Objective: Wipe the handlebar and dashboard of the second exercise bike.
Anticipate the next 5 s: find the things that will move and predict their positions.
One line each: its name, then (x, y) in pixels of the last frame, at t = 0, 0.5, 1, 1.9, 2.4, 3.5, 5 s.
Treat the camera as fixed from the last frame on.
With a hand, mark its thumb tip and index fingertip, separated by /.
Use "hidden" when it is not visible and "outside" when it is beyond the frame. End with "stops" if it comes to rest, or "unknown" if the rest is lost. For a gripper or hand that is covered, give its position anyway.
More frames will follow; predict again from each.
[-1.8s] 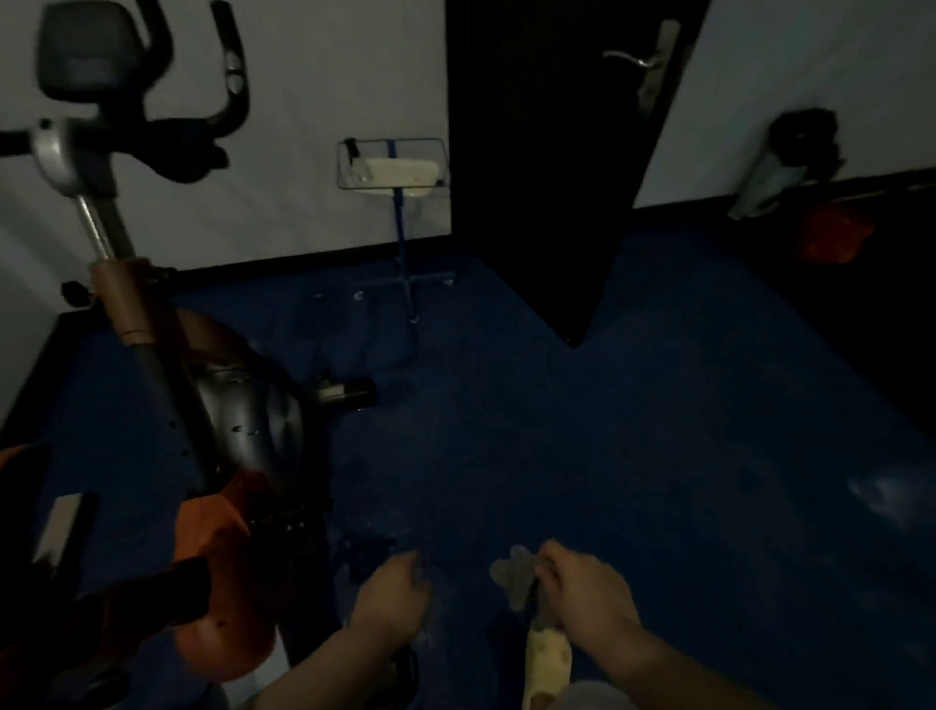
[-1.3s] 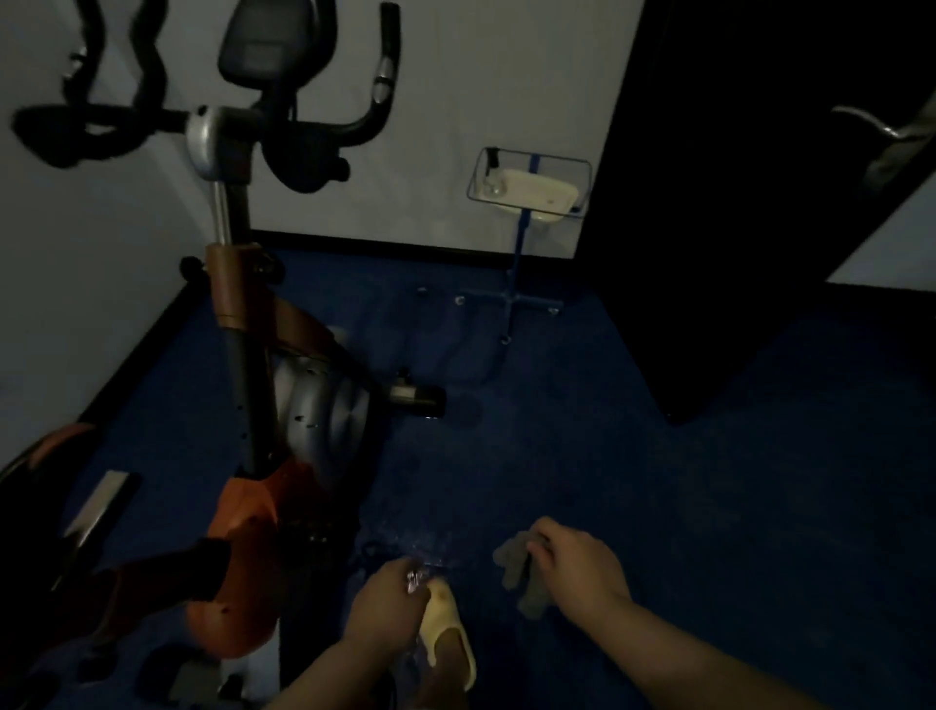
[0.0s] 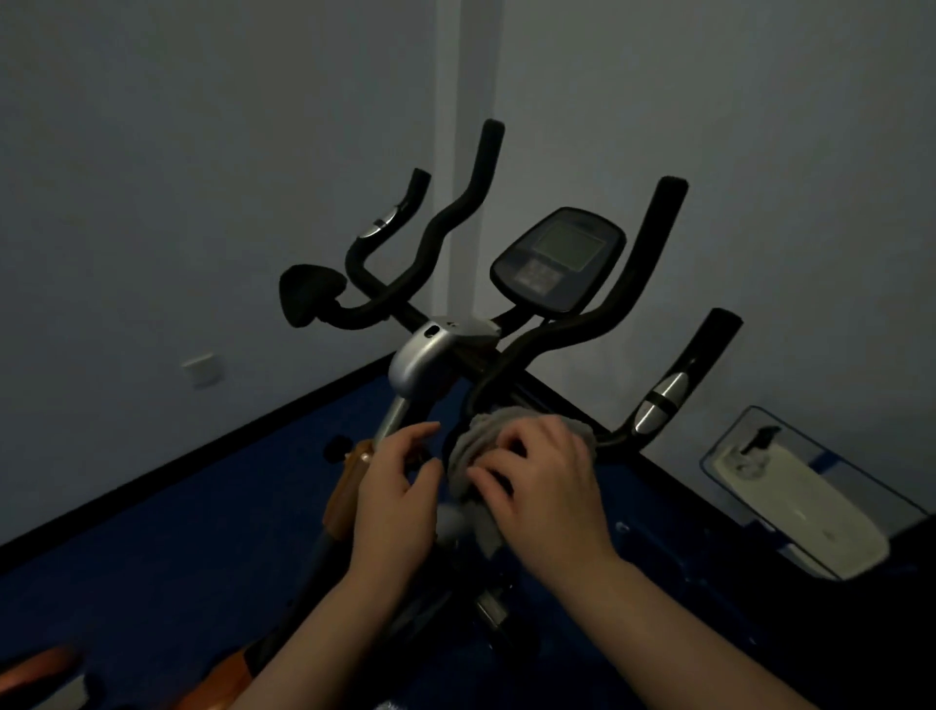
gray cleaning cloth: (490, 447) (487, 446) (489, 465) (596, 426) (546, 427) (651, 410) (655, 395)
left hand: (435, 457)/(440, 421) (450, 419)/(471, 418) (468, 395)/(492, 407) (526, 387)/(525, 398) (507, 405)/(508, 379) (564, 405)/(557, 423) (567, 408)/(559, 428)
right hand: (472, 469)/(480, 468) (477, 468)/(483, 450) (478, 412)/(501, 406) (586, 410)/(581, 393) (536, 430)/(553, 399) (655, 375)/(663, 378) (700, 378)/(700, 367)

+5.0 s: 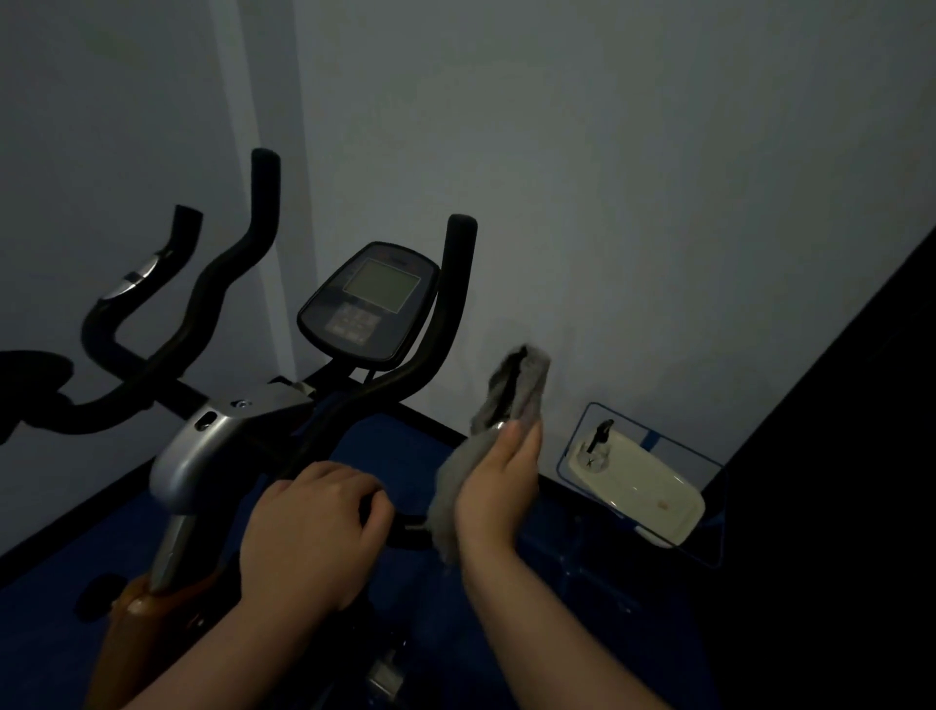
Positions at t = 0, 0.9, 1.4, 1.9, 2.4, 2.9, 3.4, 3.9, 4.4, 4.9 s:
gray cleaning cloth: (483, 447) (476, 473) (395, 577) (349, 512) (445, 518) (515, 411) (535, 387) (442, 526) (348, 511) (428, 559)
left hand: (381, 495)/(382, 512) (246, 498)/(264, 485) (247, 507)/(261, 498) (240, 511)/(252, 502) (339, 498)/(345, 492) (334, 498)/(344, 492) (334, 497)/(344, 491) (334, 496)/(341, 491) (298, 504)/(301, 474) (319, 506)/(324, 481)
right hand: (519, 423)/(522, 406) (379, 521)/(370, 501) (304, 498)/(322, 484) (347, 526)/(350, 467) (431, 519)/(436, 509) (500, 342)/(518, 364) (461, 425)/(471, 426) (453, 490)/(458, 503) (352, 512)/(339, 489) (442, 515)/(416, 502)

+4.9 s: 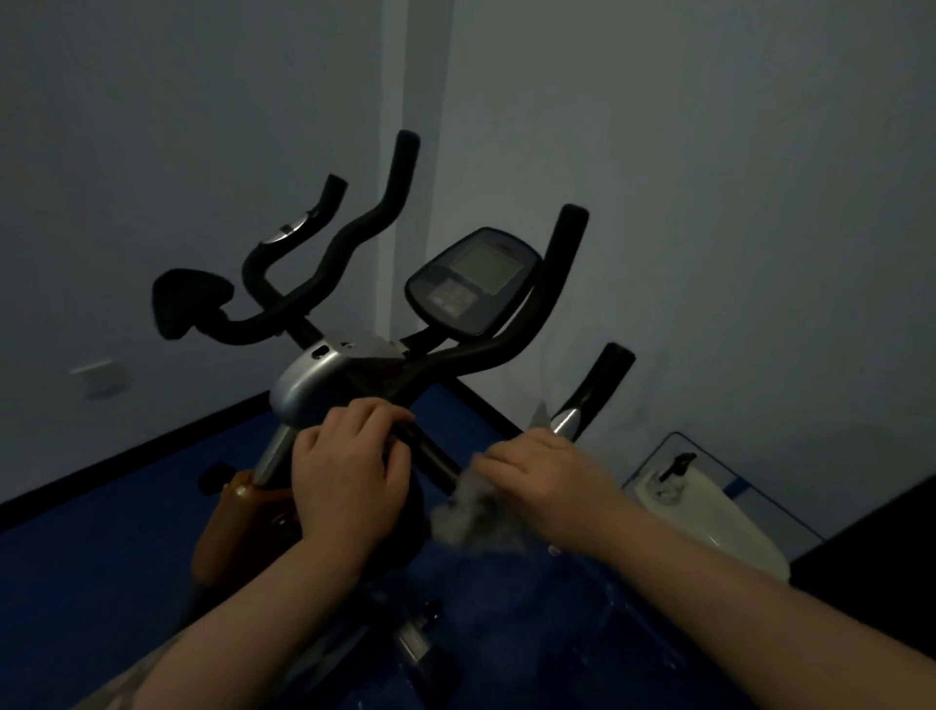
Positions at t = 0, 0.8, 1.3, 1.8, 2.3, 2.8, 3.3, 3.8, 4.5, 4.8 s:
gray cleaning cloth: (480, 515) (360, 386) (342, 418) (352, 415) (446, 387) (464, 333) (418, 352) (445, 347) (527, 291) (581, 244)
left hand: (397, 438)/(405, 420) (319, 428)/(329, 419) (323, 436)/(328, 436) (323, 435)/(325, 438) (335, 431)/(348, 426) (390, 385)/(392, 360) (383, 397)/(386, 368) (389, 422)/(372, 383) (447, 381)/(443, 338) (449, 375)/(443, 333)
right hand: (501, 479)/(479, 463) (351, 372)/(361, 363) (347, 425)/(339, 406) (360, 446)/(332, 429) (455, 372)/(438, 356) (457, 347)/(445, 343) (422, 360)/(406, 336) (448, 339)/(438, 317) (536, 310)/(515, 297) (592, 241)/(590, 205)

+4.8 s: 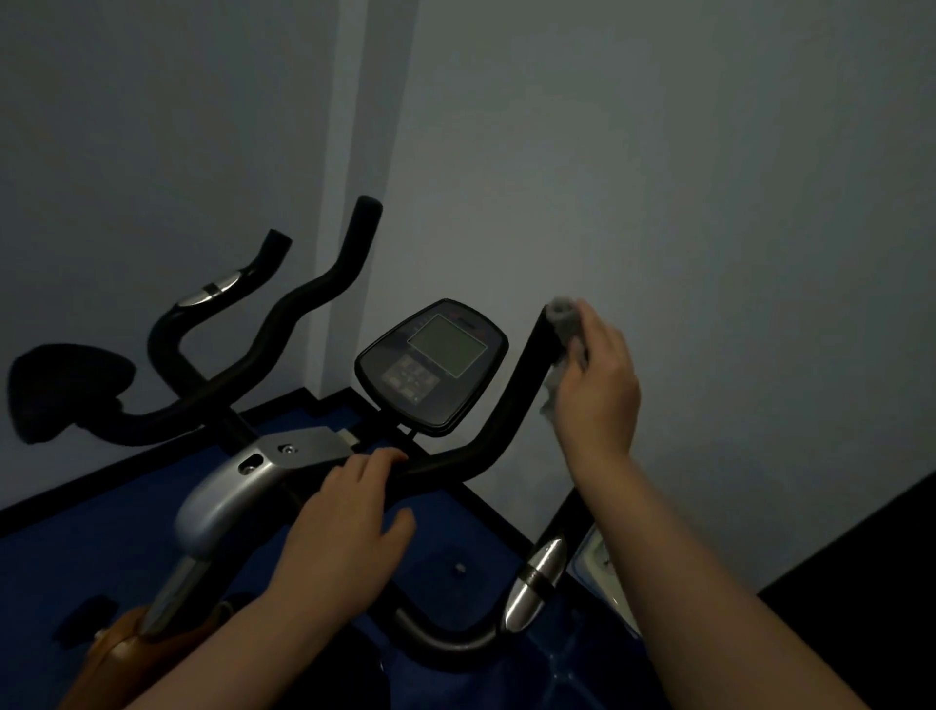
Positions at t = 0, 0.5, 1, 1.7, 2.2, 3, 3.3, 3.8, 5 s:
gray cleaning cloth: (563, 348) (542, 367) (497, 378) (438, 451) (343, 478) (287, 485) (300, 489) (290, 490) (376, 542)
left hand: (416, 499)/(409, 444) (418, 498)/(410, 447) (411, 494)/(409, 438) (304, 531)/(312, 505) (287, 553)/(291, 541) (288, 557)/(291, 555) (289, 559)/(289, 557) (283, 565)/(289, 563) (364, 548)/(372, 532)
right hand: (575, 347)/(573, 309) (567, 365)/(580, 334) (512, 407)/(500, 385) (437, 465)/(432, 422) (324, 532)/(314, 513) (261, 504)/(274, 485) (283, 511)/(290, 492) (284, 492)/(273, 477) (364, 557)/(362, 548)

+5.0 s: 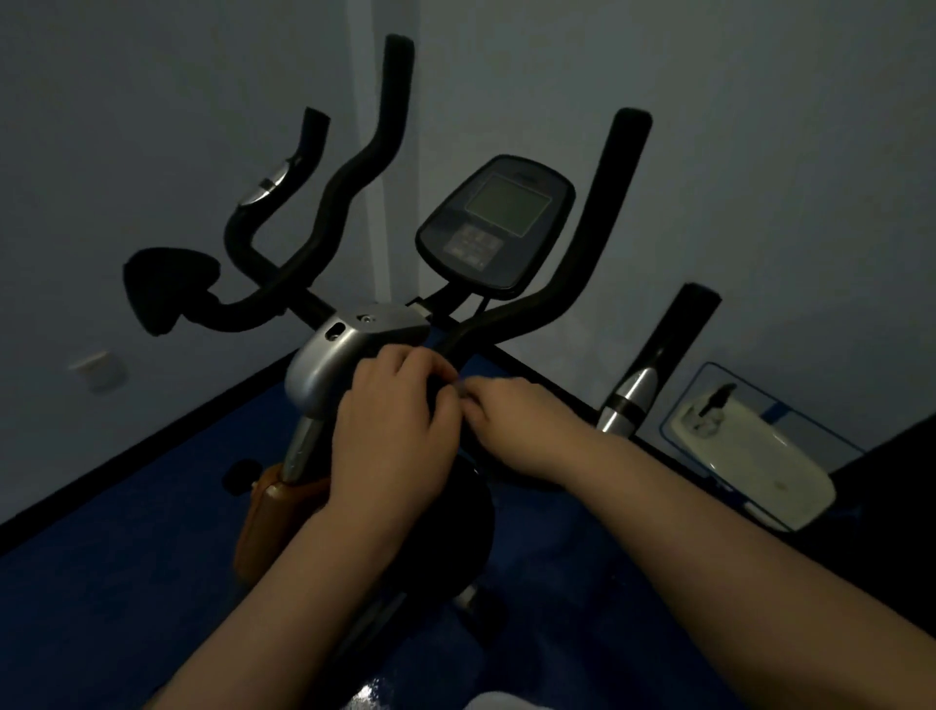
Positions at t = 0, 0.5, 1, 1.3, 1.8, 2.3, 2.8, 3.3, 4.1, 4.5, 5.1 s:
gray cleaning cloth: (462, 389) (606, 371) (634, 369) (638, 323) (703, 299) (603, 397) (471, 445) (477, 437) (462, 311) (324, 330) (372, 300)
left hand: (450, 386)/(456, 374) (513, 400)/(498, 429) (515, 404)/(494, 437) (516, 408)/(494, 440) (525, 400)/(494, 434) (491, 390)/(490, 380) (404, 408)/(406, 387) (398, 412)/(403, 394) (314, 404)/(317, 384) (242, 370)/(263, 375) (318, 295)/(330, 296)
right hand: (453, 401)/(450, 397) (620, 354)/(627, 368) (577, 416)/(574, 426) (626, 341)/(642, 336) (733, 308)/(725, 284) (560, 455)/(535, 421) (440, 419)/(455, 402) (463, 445)/(453, 395) (452, 293)/(445, 285) (298, 408)/(253, 376) (370, 331)/(364, 302)

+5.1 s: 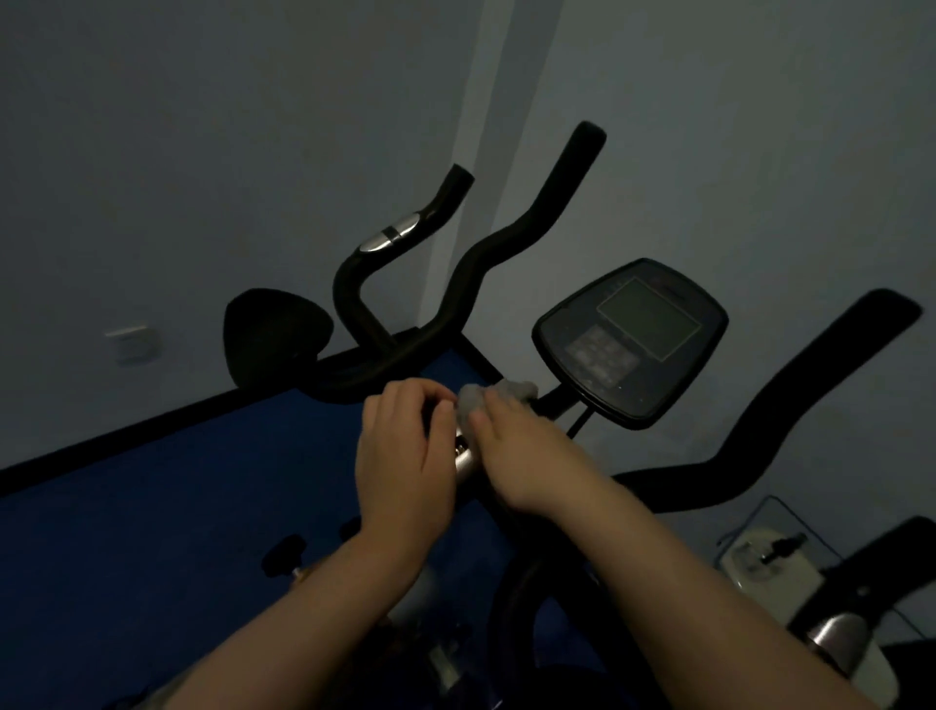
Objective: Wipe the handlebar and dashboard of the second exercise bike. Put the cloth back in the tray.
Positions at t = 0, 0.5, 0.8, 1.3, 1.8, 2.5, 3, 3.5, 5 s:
gray cleaning cloth: (486, 398) (636, 351) (593, 285) (682, 300) (674, 314) (664, 301) (619, 354) (624, 437) outside
left hand: (447, 400)/(457, 402) (523, 397)/(525, 400) (522, 399)/(528, 400) (525, 408)/(530, 404) (527, 412)/(532, 410) (526, 412)/(529, 406) (523, 408)/(525, 408) (523, 437)/(537, 426) outside
right hand: (480, 437)/(473, 395) (672, 297)/(650, 309) (587, 294)/(613, 253) (625, 283)/(675, 250) (632, 334)/(693, 290) (628, 308)/(687, 274) (565, 356)/(574, 307) (635, 421)/(632, 395) outside

